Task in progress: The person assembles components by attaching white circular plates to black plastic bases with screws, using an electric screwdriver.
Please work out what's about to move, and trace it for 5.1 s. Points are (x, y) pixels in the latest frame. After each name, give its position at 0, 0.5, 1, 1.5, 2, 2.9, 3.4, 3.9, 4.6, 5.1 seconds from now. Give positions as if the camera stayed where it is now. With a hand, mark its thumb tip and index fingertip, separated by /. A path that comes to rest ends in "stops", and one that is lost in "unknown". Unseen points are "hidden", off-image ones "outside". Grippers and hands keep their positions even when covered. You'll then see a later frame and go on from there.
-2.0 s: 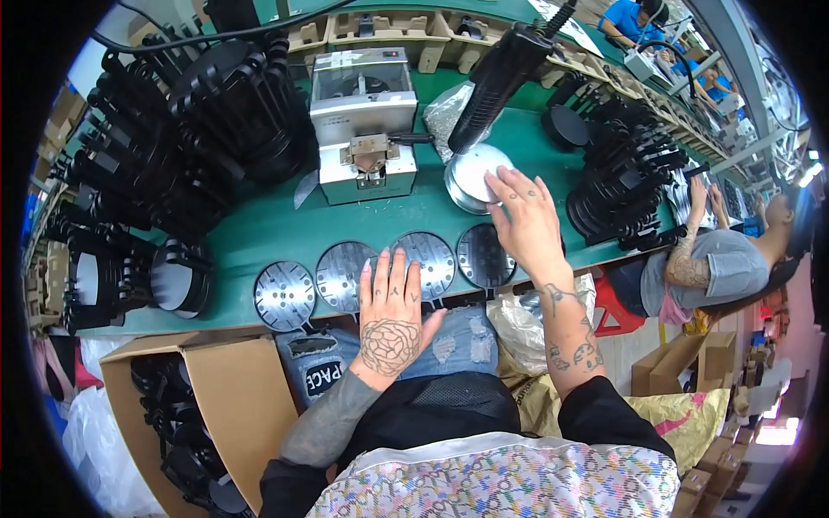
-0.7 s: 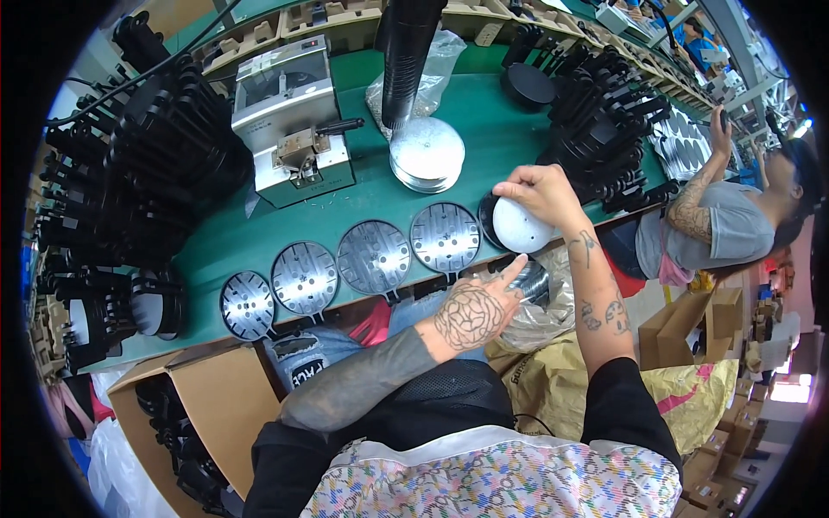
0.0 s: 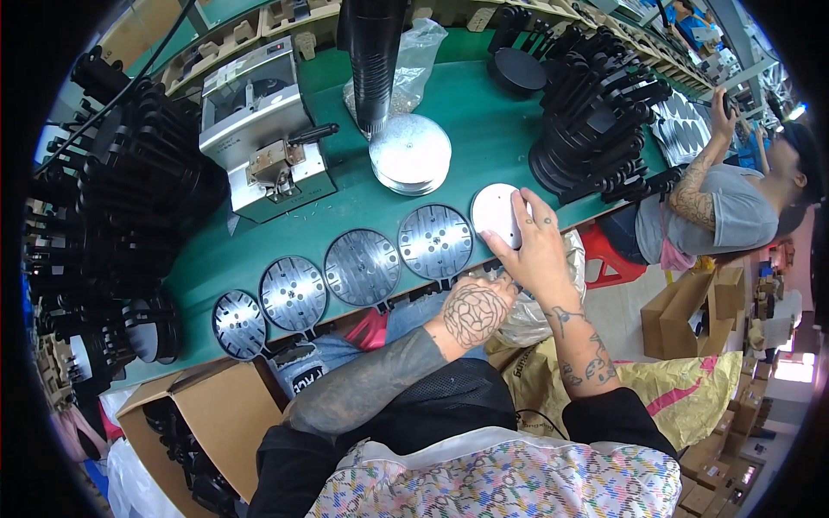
white circular plate: hidden hidden (457, 248) (437, 240) (435, 237) (423, 244) stops
white circular plate: hidden hidden hidden hidden hidden (423, 164) (356, 260) (358, 270) (349, 271) (349, 271)
left hand: (500, 301)/(509, 287) (520, 313)/(519, 296) (435, 299)/(402, 243) (447, 295)/(418, 236) (451, 293)/(422, 233) (406, 312)/(352, 260) (387, 314)/(323, 253) (388, 319)/(349, 262) (382, 320)/(346, 263) (333, 334)/(269, 291)
right hand: (489, 235)/(518, 197) (516, 227)/(530, 204) (464, 225)/(459, 206) (460, 250)/(475, 215) (457, 247)/(467, 215) (473, 176)/(455, 169) (409, 252)/(403, 257) (407, 281)/(384, 249) (404, 242)/(399, 216) (398, 229)/(377, 224)

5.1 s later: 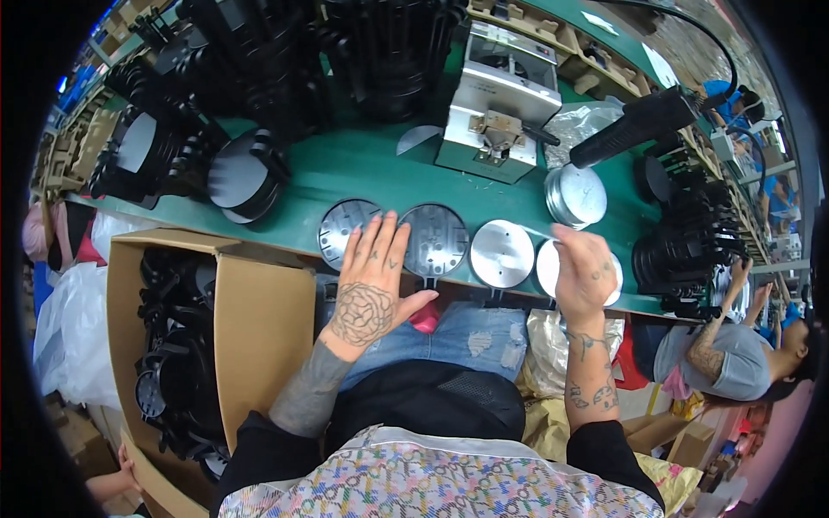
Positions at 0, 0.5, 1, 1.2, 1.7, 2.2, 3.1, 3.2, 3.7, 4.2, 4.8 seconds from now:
white circular plate: (570, 237) (429, 236) stops
white circular plate: hidden hidden hidden hidden hidden (570, 212) (578, 196) (568, 198) (357, 227) stops
left hand: (428, 295)/(404, 224) (419, 297)/(408, 233) (418, 300)/(411, 239) (415, 301)/(415, 246) (406, 296)/(399, 236) (358, 285)/(322, 223) unknown
right hand: (555, 243)/(556, 230) (474, 255)/(465, 243) (449, 276)/(449, 247) (446, 278)/(449, 244) (489, 256)/(496, 236) (574, 246)/(578, 234) (579, 227)/(583, 221) (580, 227)/(583, 223) (351, 274)/(350, 257) (388, 255)/(376, 230) (599, 144)/(612, 125)

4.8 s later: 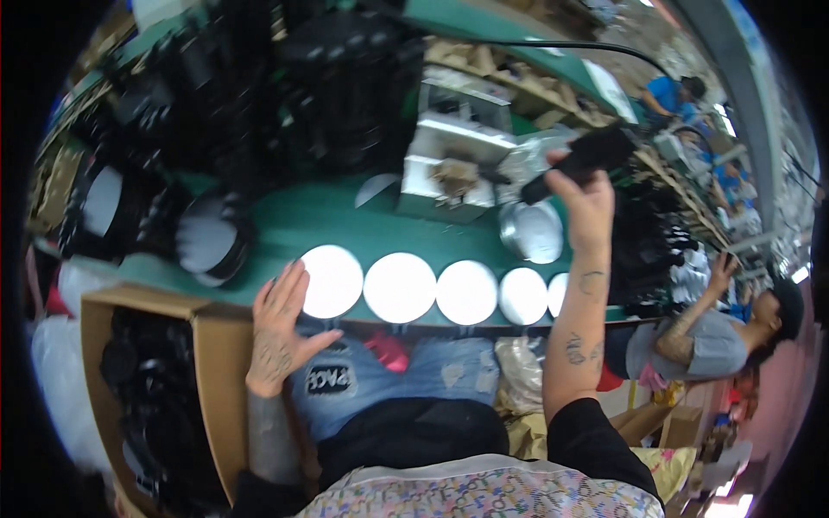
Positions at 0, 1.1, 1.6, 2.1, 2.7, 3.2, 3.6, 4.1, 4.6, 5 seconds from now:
black electric screwdriver: (583, 161) (505, 201) (465, 242) (543, 139) (398, 223) (350, 225) (378, 218) (528, 137) (549, 245) (550, 254)
left hand: (331, 337)/(306, 273) (339, 333)/(311, 269) (339, 335)/(312, 270) (340, 333)/(312, 269) (343, 332)/(316, 268) (346, 333)/(317, 269) (341, 332)/(315, 271) (344, 336)/(312, 284) (450, 348)/(451, 305) (450, 345)/(456, 305)
right hand: (551, 175)/(563, 155) (449, 213)/(473, 164) (402, 264)/(428, 224) (495, 121)/(530, 98) (340, 243)/(364, 182) (302, 251)/(320, 209) (316, 248)/(340, 195) (470, 136)/(495, 115) (482, 255)/(508, 217) (479, 267)/(507, 230)

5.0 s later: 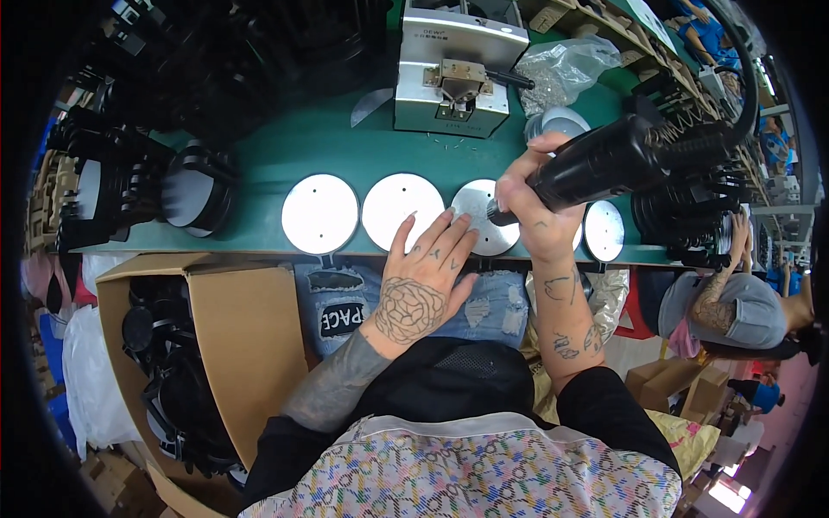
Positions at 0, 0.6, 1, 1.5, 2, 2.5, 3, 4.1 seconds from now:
black electric screwdriver: (583, 168) (590, 171) (581, 175) (599, 68) (599, 119) (677, 213) (637, 198) (571, 60)
right hand: (494, 185)/(528, 139) (500, 183)/(535, 131) (494, 189)/(525, 149) (495, 58)/(538, 18) (528, 116)/(564, 69) (651, 198)/(679, 167) (598, 191)/(623, 167) (478, 59)/(510, 25)

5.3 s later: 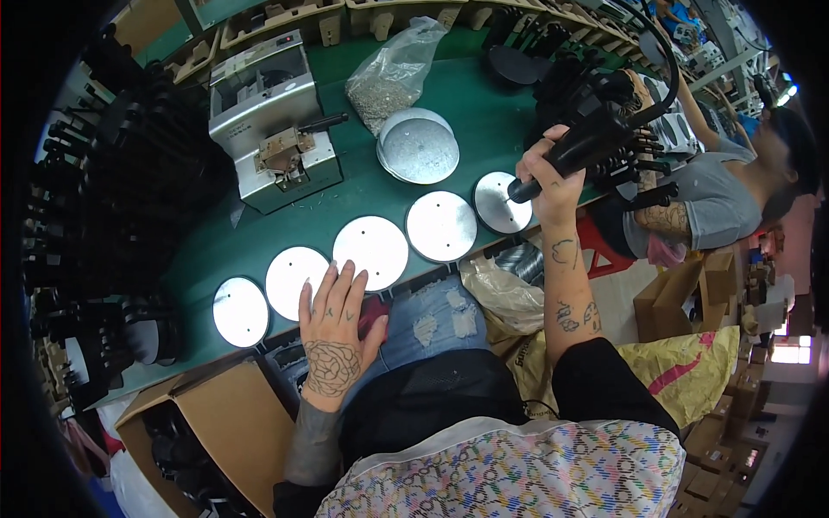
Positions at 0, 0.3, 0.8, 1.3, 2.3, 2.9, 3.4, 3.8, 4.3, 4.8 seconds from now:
black electric screwdriver: (574, 150) (573, 144) (494, 101) (459, 50) stops
white circular plate: (503, 203) (503, 203) (503, 203) (504, 210) (390, 252) (400, 255) (335, 302) hidden hidden hidden
white circular plate: (440, 227) (440, 227) (440, 227) (440, 227) (361, 252) hidden hidden hidden hidden hidden
white circular plate: (241, 312) (241, 312) (241, 312) (247, 316) (320, 288) (308, 304) hidden hidden hidden hidden
black plastic base: hidden hidden hidden (499, 216) (388, 256) (394, 259) (353, 301) hidden hidden hidden
black plastic base: hidden hidden hidden (443, 234) (360, 257) (398, 255) hidden hidden hidden hidden
black plastic base: hidden hidden hidden (247, 321) (323, 291) (324, 302) hidden hidden hidden hidden
stack of black bases with plates: hidden hidden hidden hidden hidden hidden (331, 342) (269, 355) (162, 445) (125, 382)
left hand: (379, 322)/(365, 274) (380, 318)/(365, 270) (352, 324)/(327, 284) (277, 340)/(235, 297) (349, 317)/(309, 258) (322, 346)/(299, 283) (344, 313)/(343, 299) (293, 339)/(265, 329) (189, 416)/(173, 398) (142, 362)/(142, 361)
right hand: (525, 158)/(545, 129) (522, 158)/(538, 129) (458, 177)/(480, 112) (503, 249)/(502, 190) (412, 291)/(374, 240) (414, 287)/(376, 223) (323, 260)/(314, 236) (325, 335)/(305, 275) (182, 388)/(184, 354) (186, 359)/(179, 321)

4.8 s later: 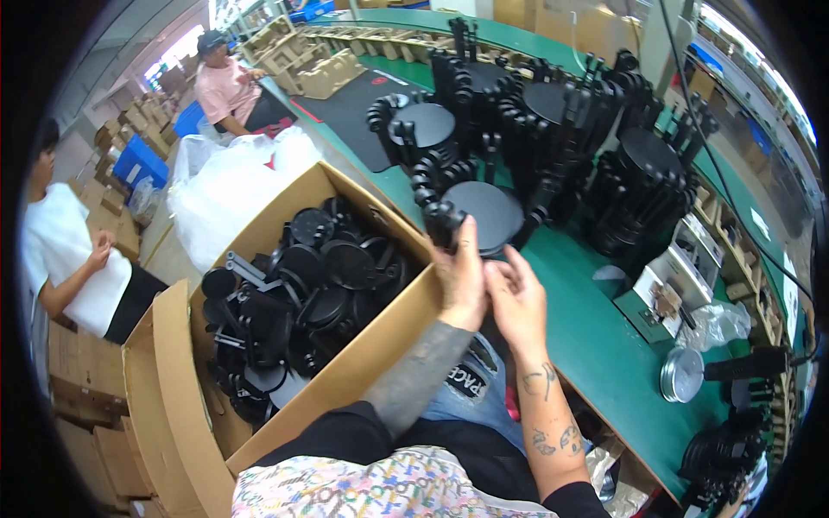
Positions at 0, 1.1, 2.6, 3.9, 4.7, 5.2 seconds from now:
stack of black bases with plates: (477, 216) (497, 200) stops
black plastic base with arm: hidden hidden hidden hidden (334, 310) (318, 300)
left hand: (466, 219)/(445, 209) (499, 226)/(431, 196) (436, 312)/(418, 254) (522, 343)/(531, 332) (346, 336)/(330, 292) (313, 321)/(316, 288)
right hand: (487, 268)/(503, 248) (504, 232)/(550, 206) (514, 314)/(550, 281) outside (688, 419)/(690, 418) (689, 413)/(688, 412)

